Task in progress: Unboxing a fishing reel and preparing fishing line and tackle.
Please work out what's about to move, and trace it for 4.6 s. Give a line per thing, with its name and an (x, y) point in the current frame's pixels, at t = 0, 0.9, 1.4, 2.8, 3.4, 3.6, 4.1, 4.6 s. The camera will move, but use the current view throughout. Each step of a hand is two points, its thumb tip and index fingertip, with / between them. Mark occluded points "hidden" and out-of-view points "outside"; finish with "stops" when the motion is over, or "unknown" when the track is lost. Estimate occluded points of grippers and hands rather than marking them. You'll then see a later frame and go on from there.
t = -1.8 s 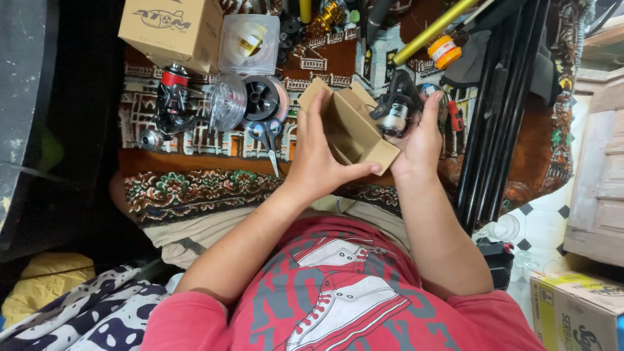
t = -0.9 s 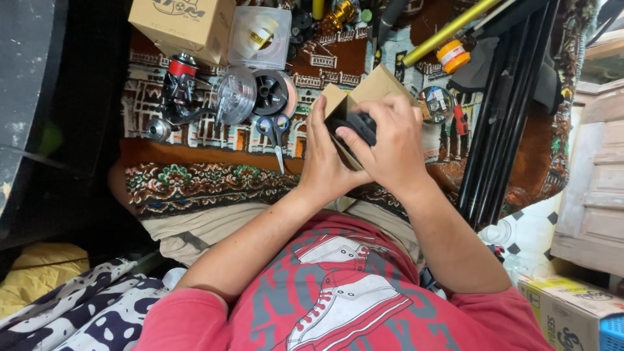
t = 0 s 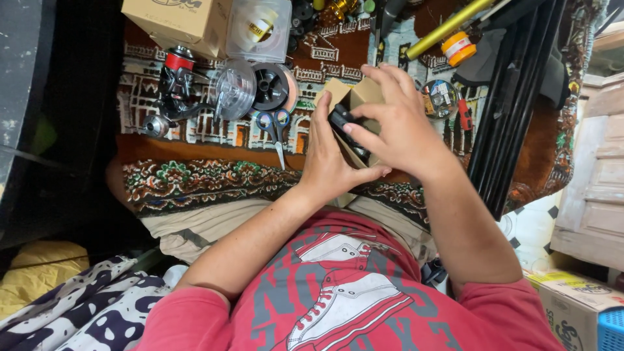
brown cardboard reel box: (355, 117) (355, 116) (363, 111) (357, 128) (355, 132) stops
left hand: (386, 166)/(326, 96) (387, 165)/(328, 98) (386, 161)/(333, 91) (373, 155)/(329, 96) (342, 125)/(346, 95) (339, 120)/(348, 93) (335, 122)/(318, 78) (225, 49)/outside
right hand: (349, 130)/(355, 116) (357, 119)/(373, 115) (346, 125)/(353, 106) (375, 146)/(374, 141) (349, 164)/(357, 158) (345, 158)/(358, 148) (348, 155)/(358, 139) (349, 153)/(364, 140)

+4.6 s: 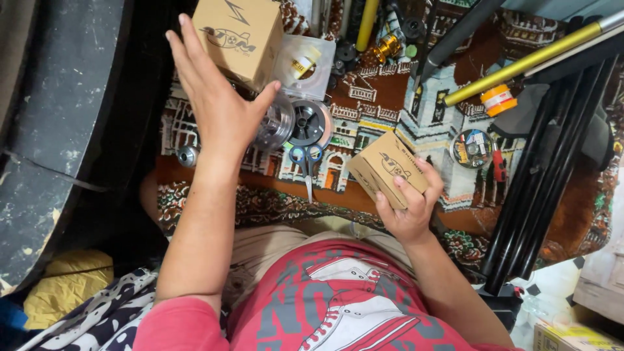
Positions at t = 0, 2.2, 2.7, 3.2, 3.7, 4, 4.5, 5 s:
brown cardboard reel box: (388, 174) (385, 170) (386, 170) (387, 166) (389, 163) (390, 161) stops
brown cardboard reel box: (237, 39) outside outside hidden hidden hidden hidden hidden
brown cardboard reel box: hidden (249, 50) (246, 54) outside outside outside outside outside
left hand: (274, 85)/(187, 26) outside (264, 58)/(223, 23) outside outside outside outside outside
right hand: (380, 191)/(398, 180) (376, 190)/(399, 181) (381, 190)/(403, 180) (381, 183)/(403, 175) (383, 181)/(408, 172) (384, 179)/(408, 170) stops

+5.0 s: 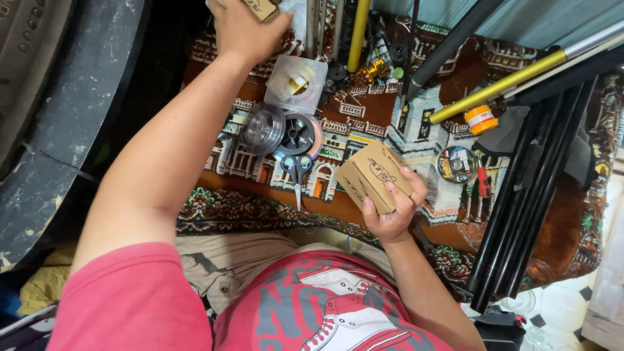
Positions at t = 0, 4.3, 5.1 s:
left hand: (280, 17)/outside outside (259, 37)/outside

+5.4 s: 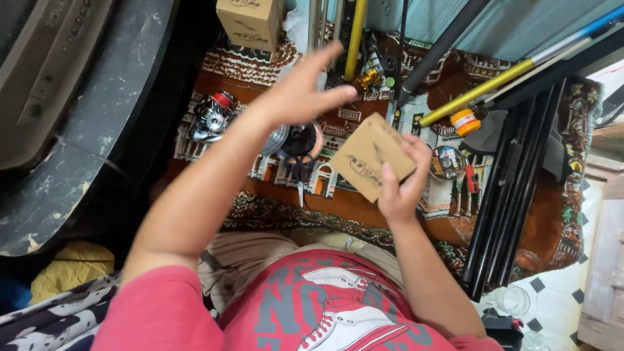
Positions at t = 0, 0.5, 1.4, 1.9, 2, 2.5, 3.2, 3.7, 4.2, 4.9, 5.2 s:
brown cardboard reel box: (373, 156) (370, 161) (285, 45) (241, 4) (242, 4) outside hidden hidden hidden hidden hidden
fishing reel with red spool: (213, 115) (213, 115) (213, 115) (213, 115) (213, 115) (213, 115) (213, 115) (199, 125) (219, 76) (238, 63) (230, 60)
left hand: (350, 93)/(339, 45) (371, 207)/(338, 127) (248, 43)/(256, 37) outside outside outside (256, 172)/(211, 145) (209, 137)/(176, 114) (218, 78)/(210, 64) (238, 81)/(217, 56) (227, 75)/(219, 47)
right hand: (387, 164)/(402, 143) (389, 151)/(389, 139) (362, 128)/(388, 92) (387, 175)/(400, 158) (398, 179)/(408, 168) (393, 183)/(398, 181) (393, 202)/(395, 187) (393, 199)/(396, 194) (399, 197)/(400, 194) stops

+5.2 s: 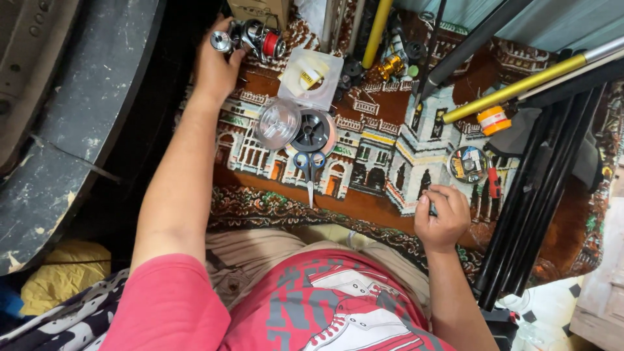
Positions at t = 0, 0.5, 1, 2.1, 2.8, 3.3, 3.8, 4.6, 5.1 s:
translucent square plastic container: (310, 78) (310, 78) (310, 86) (313, 41) (303, 26) (304, 27) (305, 27) (312, 38) (310, 45)
yellow and white hook packet: hidden hidden hidden (302, 77) (302, 77) (302, 77) (302, 71) (313, 90) (334, 85)
left hand: (239, 54)/(232, 21) (283, 94)/(262, 76) (292, 88)/(280, 74) (295, 48)/(284, 39) (285, 36)/(271, 24) (288, 37)/(274, 25) (287, 36)/(272, 23) (293, 44)/(279, 32) (302, 85)/(287, 62)
right hand: (425, 197)/(425, 194) (421, 196)/(421, 197) (419, 199)/(418, 199) (414, 186)/(411, 178) (320, 81)/(325, 83) (364, 48)/(374, 21) (302, 89)/(304, 68) (330, 92)/(326, 92) (356, 85)/(344, 84)

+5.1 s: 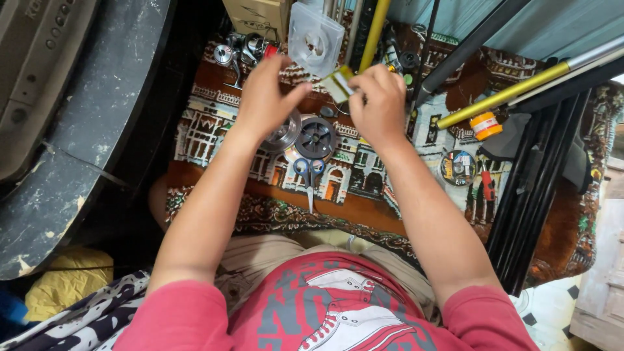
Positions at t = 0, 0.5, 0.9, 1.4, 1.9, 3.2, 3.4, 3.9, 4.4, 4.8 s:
yellow and white hook packet: (338, 85) (378, 96) stops
clear plastic spool: (284, 130) (282, 129) (273, 122) (274, 116) stops
black plastic spool: (316, 138) (315, 141) (347, 135) (361, 143) (355, 143) stops
blue-handled scissors: (309, 176) (309, 176) (309, 176) (309, 176) (309, 176) (320, 169) (319, 170) (324, 178) (385, 194) (419, 185)
small flat metal tool: hidden hidden hidden hidden hidden (423, 238) (423, 238) (433, 236) (444, 235) (452, 233)
left hand: (306, 86)/(291, 63) (297, 147)/(283, 110) (287, 134)/(273, 104) (309, 142)/(307, 134) (314, 146)/(313, 135) (332, 185)/(313, 156) (328, 183)/(314, 152) (326, 195)/(317, 163) (381, 213)/(381, 182) (408, 194)/(420, 175)
right hand: (361, 86)/(350, 85) (312, 164)/(312, 122) (342, 159)/(344, 127) (353, 163)/(359, 134) (365, 179)/(375, 147) (468, 181)/(455, 183) (483, 188)/(459, 187) (418, 223)/(435, 214) (421, 235)/(435, 226) (462, 217)/(472, 211)

